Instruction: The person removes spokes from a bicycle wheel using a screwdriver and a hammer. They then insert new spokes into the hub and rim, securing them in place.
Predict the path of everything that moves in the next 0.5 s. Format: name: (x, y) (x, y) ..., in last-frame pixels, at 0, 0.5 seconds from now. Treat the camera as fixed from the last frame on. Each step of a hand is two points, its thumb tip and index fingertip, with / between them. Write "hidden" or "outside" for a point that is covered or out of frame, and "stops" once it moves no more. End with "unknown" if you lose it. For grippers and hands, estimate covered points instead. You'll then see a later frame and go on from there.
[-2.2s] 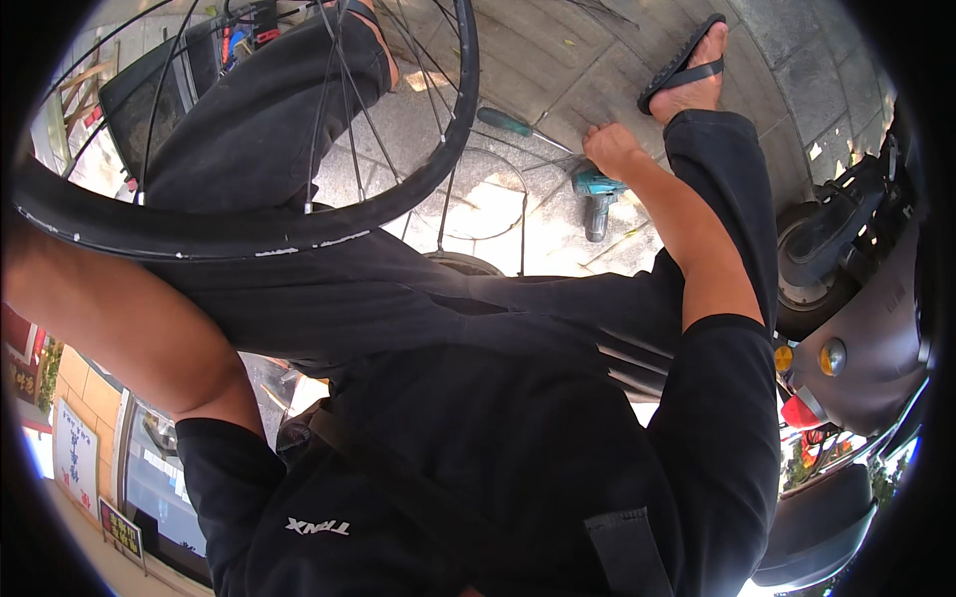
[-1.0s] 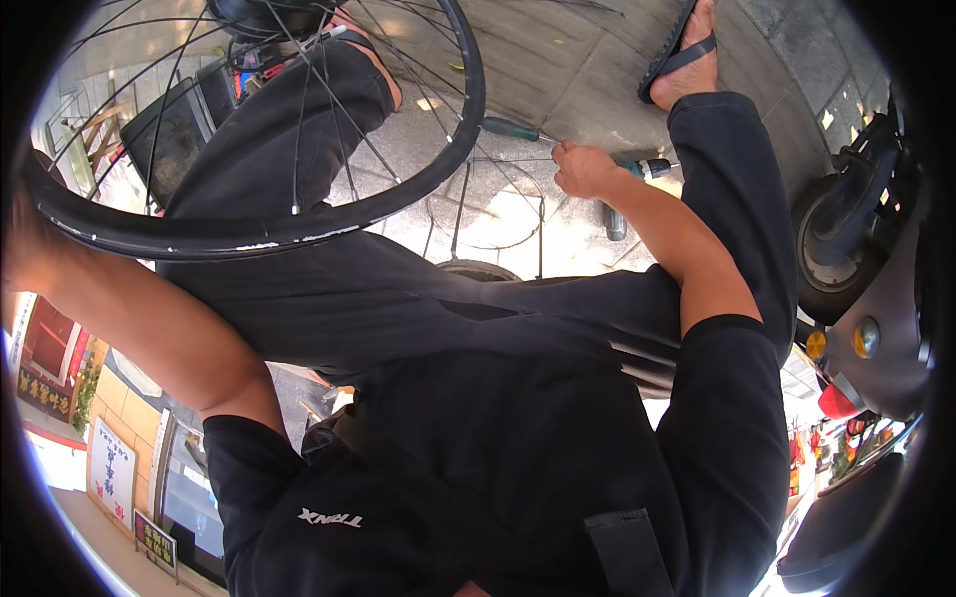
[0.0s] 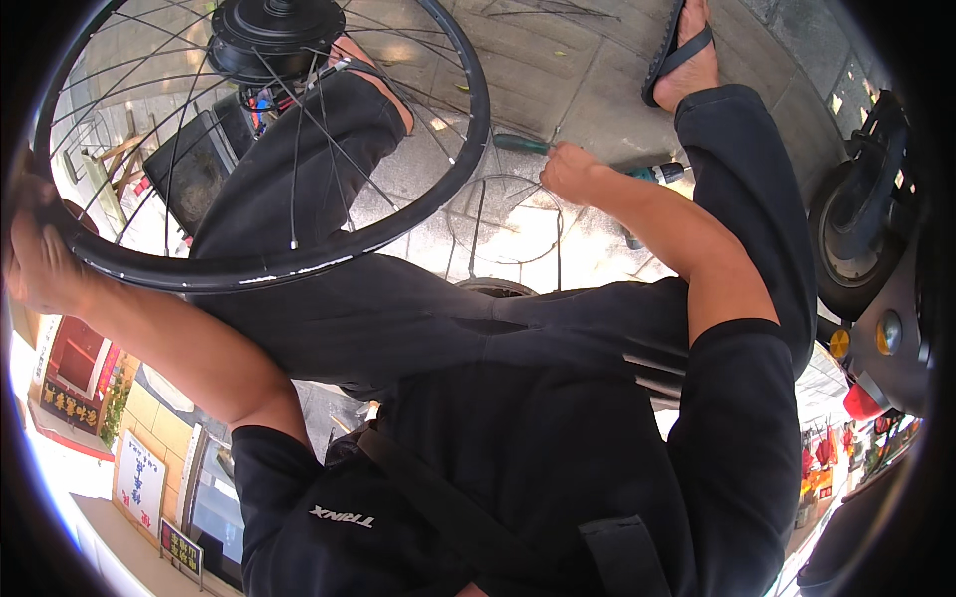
black bicycle wheel with hub motor: (269, 87) (251, 70)
right hand: (565, 184)/(562, 180) (483, 165)/(482, 163)

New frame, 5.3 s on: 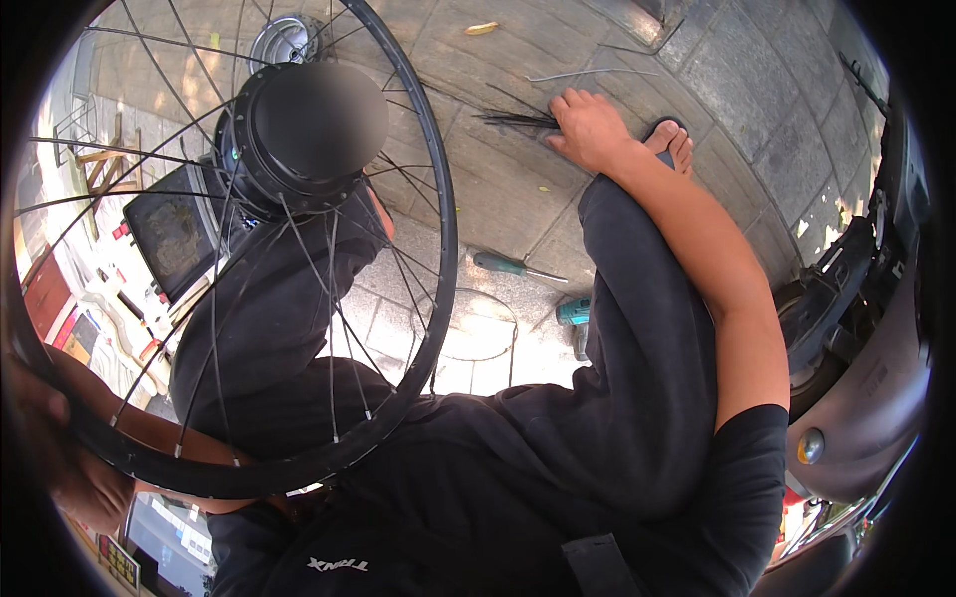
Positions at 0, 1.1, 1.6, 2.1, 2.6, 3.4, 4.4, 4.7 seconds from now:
black bicycle wheel with hub motor: (261, 187) (248, 213) (223, 213) (157, 220) (132, 156) (135, 134) stops
bundle of black spokes: (530, 119) (564, 89) (543, 116) (551, 117) stops
left hand: (51, 409)/(51, 410) (59, 433)/(69, 450) (56, 456)/(73, 488) unknown
right hand: (556, 138)/(561, 113) (582, 116)/(584, 106) (586, 122)/(580, 112) (570, 99)/(576, 92) outside (400, 4)/(408, 1) outside outside

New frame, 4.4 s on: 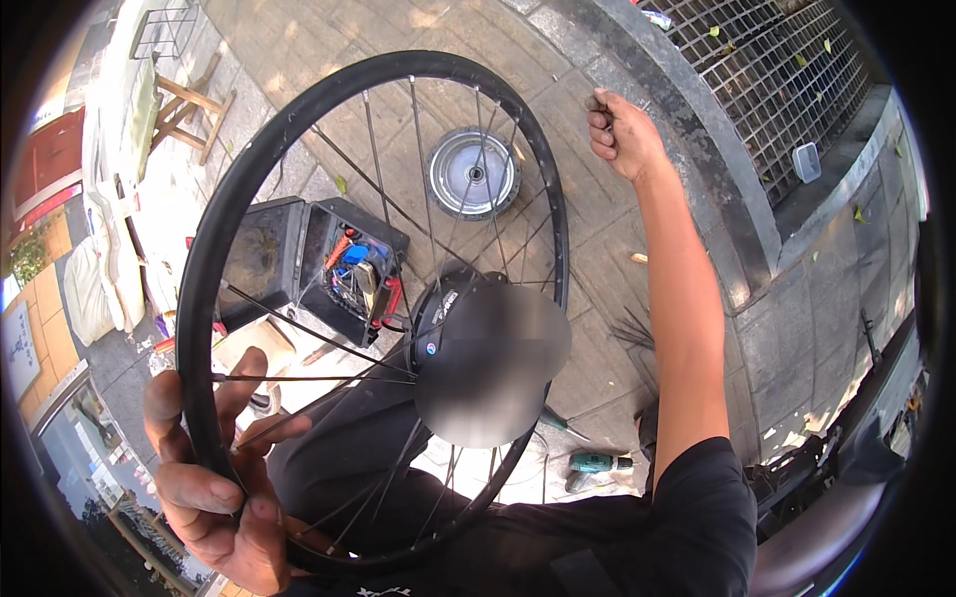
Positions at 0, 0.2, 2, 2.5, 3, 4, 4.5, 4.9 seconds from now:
black bicycle wheel with hub motor: (391, 313) (388, 310) (463, 453) (470, 458) (477, 464) (540, 558) (557, 595) outside
left hand: (270, 506)/(228, 485) (270, 508)/(230, 497) (300, 553)/(296, 540) unknown
right hand: (592, 101)/(582, 107) (547, 78)/(562, 79) (570, 407)/(572, 402) (609, 384)/(617, 377) (543, 424)/(547, 414) (651, 335)/(652, 329) (648, 340)/(649, 334) (664, 367)/(668, 363)

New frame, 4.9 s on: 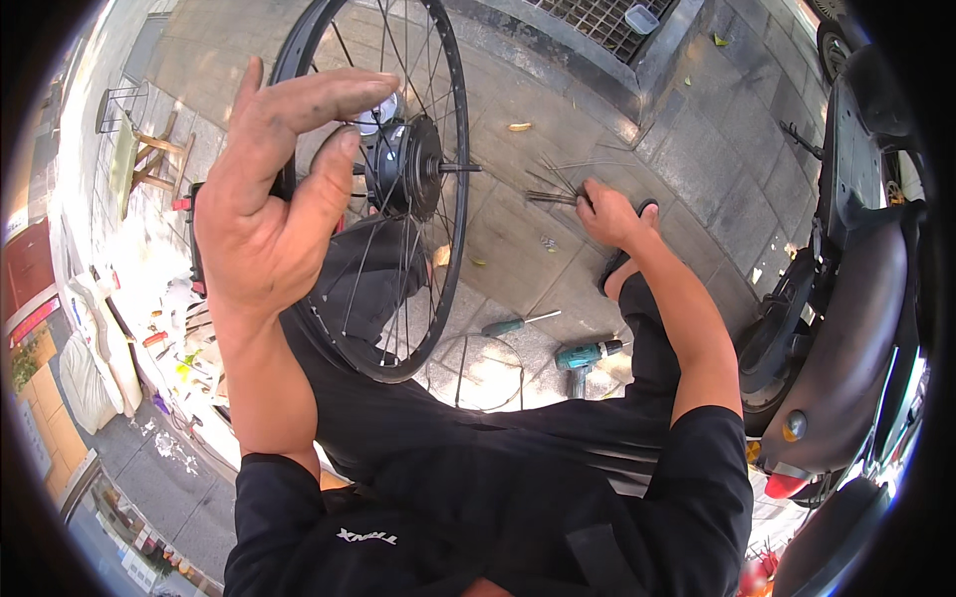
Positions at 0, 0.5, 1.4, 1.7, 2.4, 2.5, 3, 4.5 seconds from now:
black bicycle wheel with hub motor: (381, 176) (380, 282) (385, 321) (383, 316) (376, 330) (374, 329) (374, 325) (362, 303)
single black spoke: hidden (521, 217) hidden hidden hidden hidden hidden (767, 88)
single black spoke: hidden (506, 218) hidden hidden hidden hidden hidden (791, 133)
left hand: (349, 141)/(370, 100) (469, 169)/(461, 98) (430, 166)/(444, 182) (453, 202)/(433, 206) (417, 220)/(425, 209) (432, 229)/(434, 214) (425, 229)/(442, 232) (392, 213)/(384, 141)
right hand: (583, 202)/(588, 200) (555, 248)/(557, 254) (587, 211)/(636, 220) (575, 204)/(646, 215) (621, 135)/(605, 153) (629, 137)/(618, 153) (647, 203)/(605, 210) (708, 48)/(690, 89)

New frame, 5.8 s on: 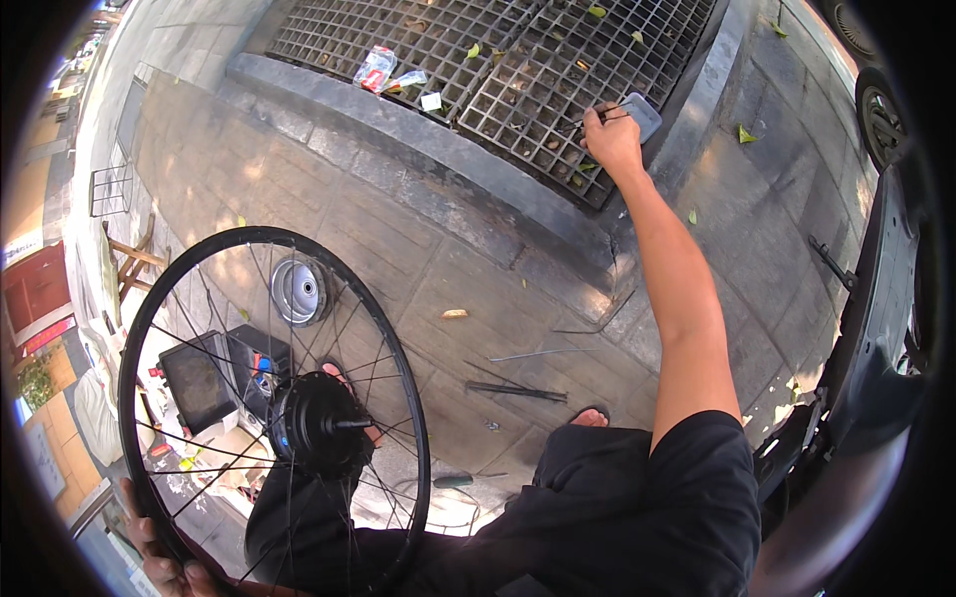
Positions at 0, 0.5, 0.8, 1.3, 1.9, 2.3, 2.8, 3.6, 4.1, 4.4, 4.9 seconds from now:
black bicycle wheel with hub motor: (287, 418) (291, 419) (291, 424) (288, 435) (284, 426) (289, 423) (285, 413) (275, 420) (273, 574) (274, 572) (291, 568)
single black spoke: (609, 107) (601, 110) (604, 111) (548, 287) (579, 167) (574, 121) (555, 122) (599, 295) (528, 411) (546, 424) (543, 429)
single black spoke: (612, 116) (605, 117) (608, 120) (539, 309) (572, 198) (573, 132) (554, 131) (579, 348) (516, 444) (531, 456) (524, 460)
left hand: (193, 566)/(161, 561) (201, 574)/(177, 573) (200, 576)/(182, 578) (160, 564)/(127, 552) (168, 579)/(140, 573) (190, 584)/(167, 583) (189, 573)/(154, 567) (137, 534)/(114, 535) (206, 559)/(206, 568) (209, 549)/(224, 578) (231, 572)/(177, 552)
right hand: (586, 110)/(591, 120) (579, 112)/(585, 122) (584, 113)/(589, 123) (539, 285)/(544, 292) (573, 161)/(574, 162) (551, 124)/(556, 129) (536, 128)/(545, 129) (580, 284)/(579, 290) (519, 412)/(528, 413) (541, 423)/(544, 425) (528, 430)/(532, 435)

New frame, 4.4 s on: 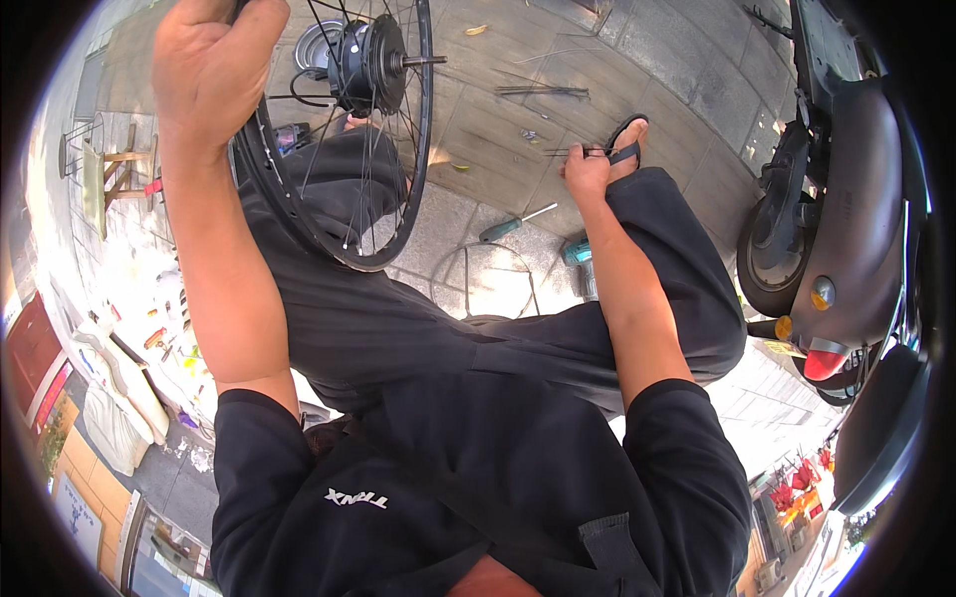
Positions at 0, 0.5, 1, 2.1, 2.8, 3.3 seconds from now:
black bicycle wheel with hub motor: (341, 87) (373, 78) (376, 72) (365, 129) (338, 96) (332, 102)
single black spoke: (577, 149) (574, 163) (564, 163) (671, 123) (529, 66) (546, 79)
single black spoke: (577, 155) (569, 175) (552, 173) stops
left hand: (271, 2)/outside outside outside (324, 7)/outside (246, 9)/outside (229, 4)/outside
right hand: (572, 146)/(575, 153) (560, 168)/(566, 171) (556, 159)/(559, 168) (664, 123)/(656, 113) (556, 54)/(545, 47) (551, 70)/(542, 61)

